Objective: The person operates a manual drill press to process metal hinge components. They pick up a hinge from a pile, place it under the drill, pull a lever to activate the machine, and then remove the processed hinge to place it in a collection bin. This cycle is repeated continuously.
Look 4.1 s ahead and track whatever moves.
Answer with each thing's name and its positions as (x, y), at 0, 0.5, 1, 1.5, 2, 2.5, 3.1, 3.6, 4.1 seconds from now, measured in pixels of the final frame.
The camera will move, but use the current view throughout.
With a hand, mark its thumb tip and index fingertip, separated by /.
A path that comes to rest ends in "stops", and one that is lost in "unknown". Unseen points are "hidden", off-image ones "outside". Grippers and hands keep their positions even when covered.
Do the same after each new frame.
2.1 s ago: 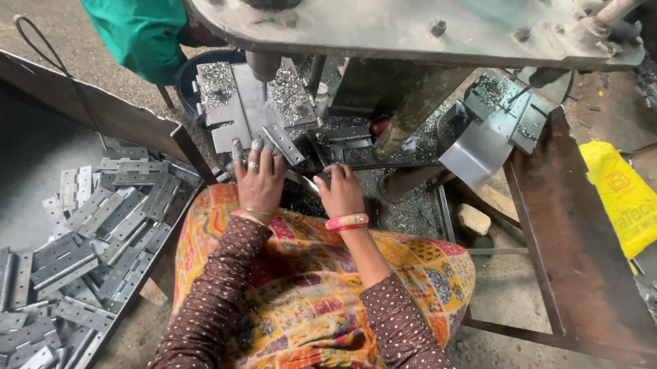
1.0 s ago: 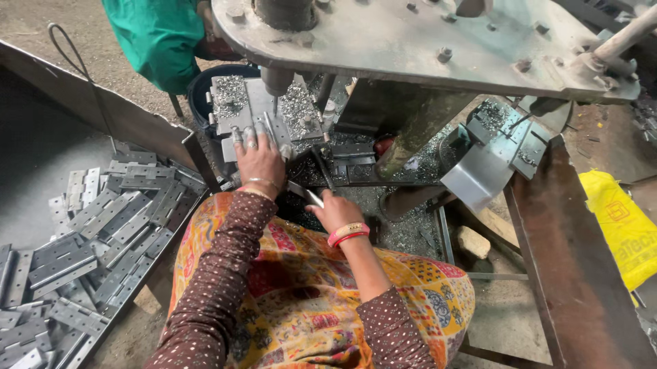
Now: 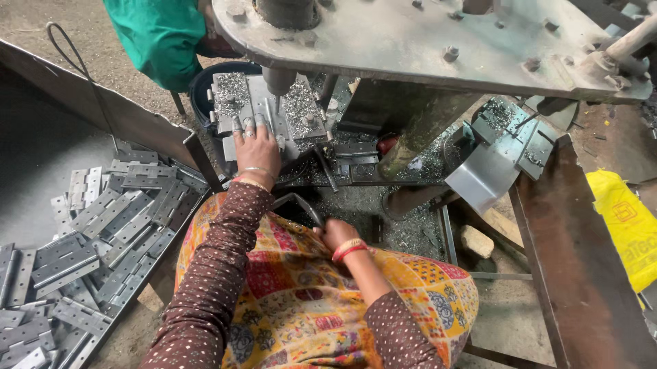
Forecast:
bent metal drill press lever: (306, 206) (307, 207) (311, 205) (315, 193) (314, 191) (311, 190) (314, 194) (315, 197) (310, 194)
steel butt hinge: (268, 116) (265, 108) (262, 99) (268, 93) stops
steel butt hinge: hidden hidden hidden hidden (176, 192) (160, 195) (205, 129) (273, 137) (250, 115)
left hand: (271, 145)/(267, 131) (272, 144)/(265, 131) (276, 141)/(273, 133) (174, 212)/(157, 197) (167, 212)/(157, 204) (148, 213)/(149, 213) (204, 153)/(198, 151) (270, 158)/(268, 121) (255, 155)/(263, 134)
right hand: (314, 230)/(327, 233) (316, 232)/(330, 234) (320, 227)/(336, 228) (325, 213)/(344, 209) (324, 214)/(343, 210) (323, 214)/(341, 210) (324, 217)/(343, 212) (322, 217)/(338, 213) (321, 218)/(337, 213)

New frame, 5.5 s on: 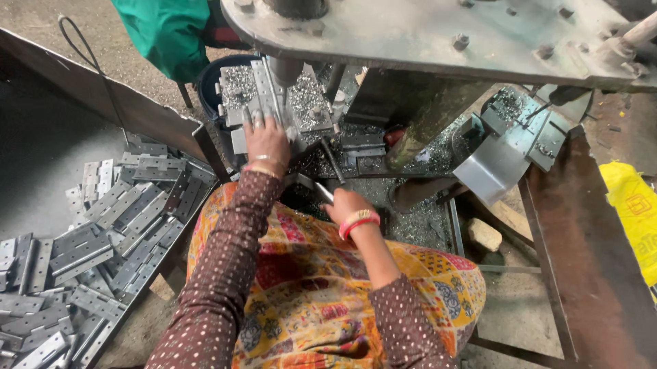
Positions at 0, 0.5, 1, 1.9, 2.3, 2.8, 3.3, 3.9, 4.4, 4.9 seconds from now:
steel butt hinge: (276, 112) (273, 105) (269, 102) (297, 155) (267, 112) (271, 126) (276, 120) (275, 107) (275, 103) (272, 100)
left hand: (283, 138)/(273, 120) (274, 133)/(271, 123) (275, 132)/(270, 118) (292, 172)/(290, 158) (278, 127)/(273, 129) (280, 149)/(264, 128) (281, 144)/(275, 134) (278, 135)/(273, 123) (277, 131)/(273, 119) (277, 134)/(272, 126)

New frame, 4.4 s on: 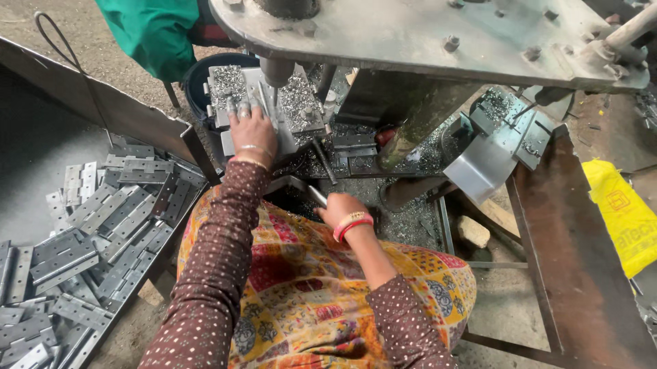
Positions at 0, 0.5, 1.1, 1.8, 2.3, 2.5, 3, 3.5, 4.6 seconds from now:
steel butt hinge: (263, 101) (260, 99) (259, 95) (265, 85) (263, 92) (263, 92) (263, 92) (263, 92) (257, 67)
steel butt hinge: hidden hidden hidden hidden hidden (142, 213) (198, 118) (279, 140) (267, 104)
left hand: (266, 130)/(261, 118) (265, 133)/(261, 124) (265, 131)/(260, 119) (274, 120)/(269, 109) (198, 156)/(173, 140) (182, 200)/(155, 191) (215, 145)/(208, 137) (284, 162)/(276, 143) (272, 139)/(266, 127)
right hand: (317, 213)/(332, 212) (316, 208)/(330, 208) (318, 214)/(333, 214) (323, 212)/(339, 212) (329, 212)/(346, 211) (326, 211)/(343, 210) (322, 212)/(338, 210) (319, 212)/(332, 211) (318, 218)/(333, 222)

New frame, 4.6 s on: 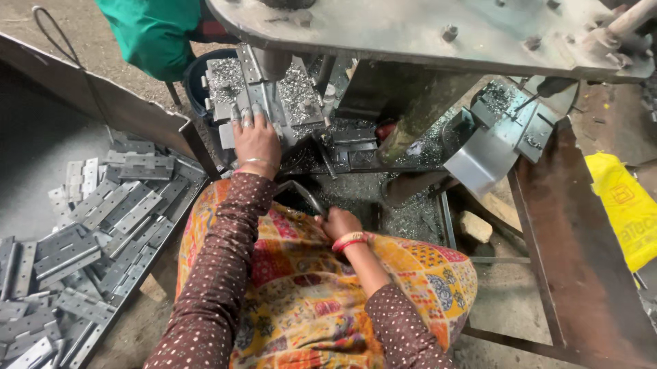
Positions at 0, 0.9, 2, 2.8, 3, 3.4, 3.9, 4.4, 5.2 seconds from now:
bent metal drill press lever: (306, 194) (303, 193) (305, 180) (306, 194) (305, 196) (304, 198) (303, 192) (308, 191) (314, 188)
steel butt hinge: (265, 103) (258, 84) (242, 122) (265, 115) (266, 115) (262, 107) (259, 97) (260, 89) (258, 87)
left hand: (270, 137)/(265, 125) (262, 118)/(260, 109) (266, 140)/(266, 126) (276, 137)/(261, 115) (271, 138)/(262, 118) (268, 132)/(261, 112) (266, 123)/(259, 111) (270, 118)/(260, 110) (127, 210)/(93, 194)
right hand: (316, 217)/(331, 221) (315, 215)/(329, 216) (322, 184)/(333, 188) (315, 211)/(331, 217) (313, 216)/(330, 224) (310, 220)/(329, 224) (313, 215)/(328, 216) (314, 213)/(331, 212) (323, 208)/(343, 208)

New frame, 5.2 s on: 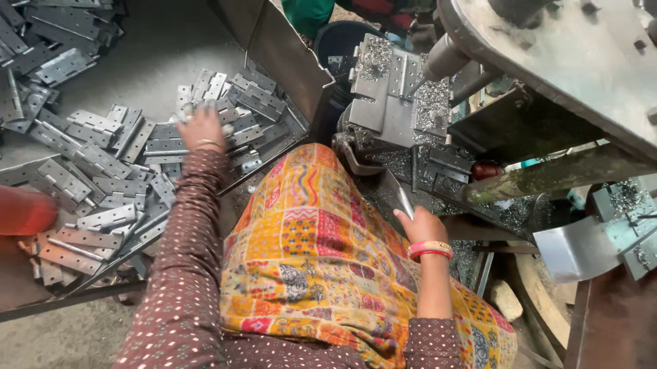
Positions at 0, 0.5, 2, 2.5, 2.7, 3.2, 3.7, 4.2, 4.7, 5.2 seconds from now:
bent metal drill press lever: (396, 189) (400, 192) (394, 181) (389, 188) (393, 183) (384, 190) (382, 189) (382, 193) (385, 191) (396, 184)
steel butt hinge: (404, 75) (404, 75) (404, 75) (403, 65) (402, 69) (402, 69) (405, 56) hidden hidden hidden
steel butt hinge: (208, 113) (223, 92) (391, 108) (391, 104) (390, 105) (388, 105) (392, 93) (395, 84) (403, 71) (402, 150)
left hand: (232, 128)/(215, 102) (218, 105)/(211, 83) (384, 131)/(381, 121) (387, 125)/(383, 116) (388, 130)/(382, 119) (386, 125)/(384, 111) (386, 120)/(384, 107) (383, 119)/(382, 106) (390, 108)/(388, 97) (395, 163)/(394, 153)
right hand: (396, 211)/(414, 220) (397, 212)/(413, 220) (392, 205)/(405, 212) (387, 212)/(399, 222) (390, 205)/(403, 213) (384, 215)/(394, 225) (382, 217)/(391, 228) (380, 218)/(391, 229) (382, 220)/(391, 234) (406, 196)/(419, 201)

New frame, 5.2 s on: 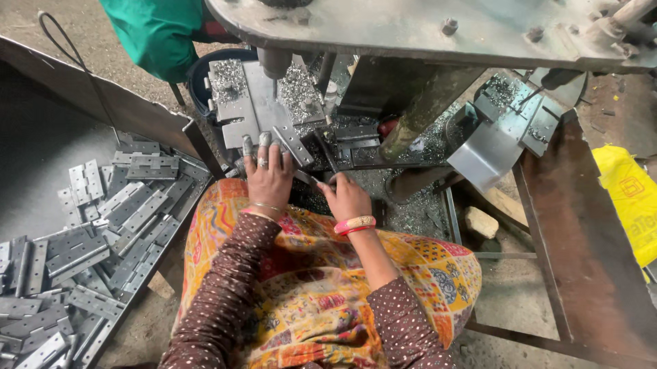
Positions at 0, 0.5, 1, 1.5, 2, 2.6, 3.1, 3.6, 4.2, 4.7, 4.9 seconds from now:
bent metal drill press lever: (306, 178) (306, 178) (307, 183) (307, 187) (306, 189) (307, 187) (307, 190) (309, 189) (314, 181) stops
steel butt hinge: (291, 147) (245, 116) (276, 124) (266, 116) (265, 108) (266, 97) (263, 91) (258, 78) stops
left hand: (290, 161)/(284, 153) (265, 133)/(262, 115) (280, 143)/(268, 118) (271, 135)/(265, 120) (270, 135)/(264, 121) (270, 128)/(266, 117) (270, 125)/(263, 113) (270, 117)/(268, 110) (142, 208)/(118, 189) (115, 208)/(94, 190) (118, 211)/(82, 186)
right hand: (320, 184)/(335, 183) (320, 185)/(332, 187) (320, 203)/(331, 202) (316, 208)/(329, 209) (316, 213)/(329, 217) (316, 211)/(331, 214) (316, 214)/(332, 217) (320, 213)/(334, 216) (322, 202)/(342, 201) stops

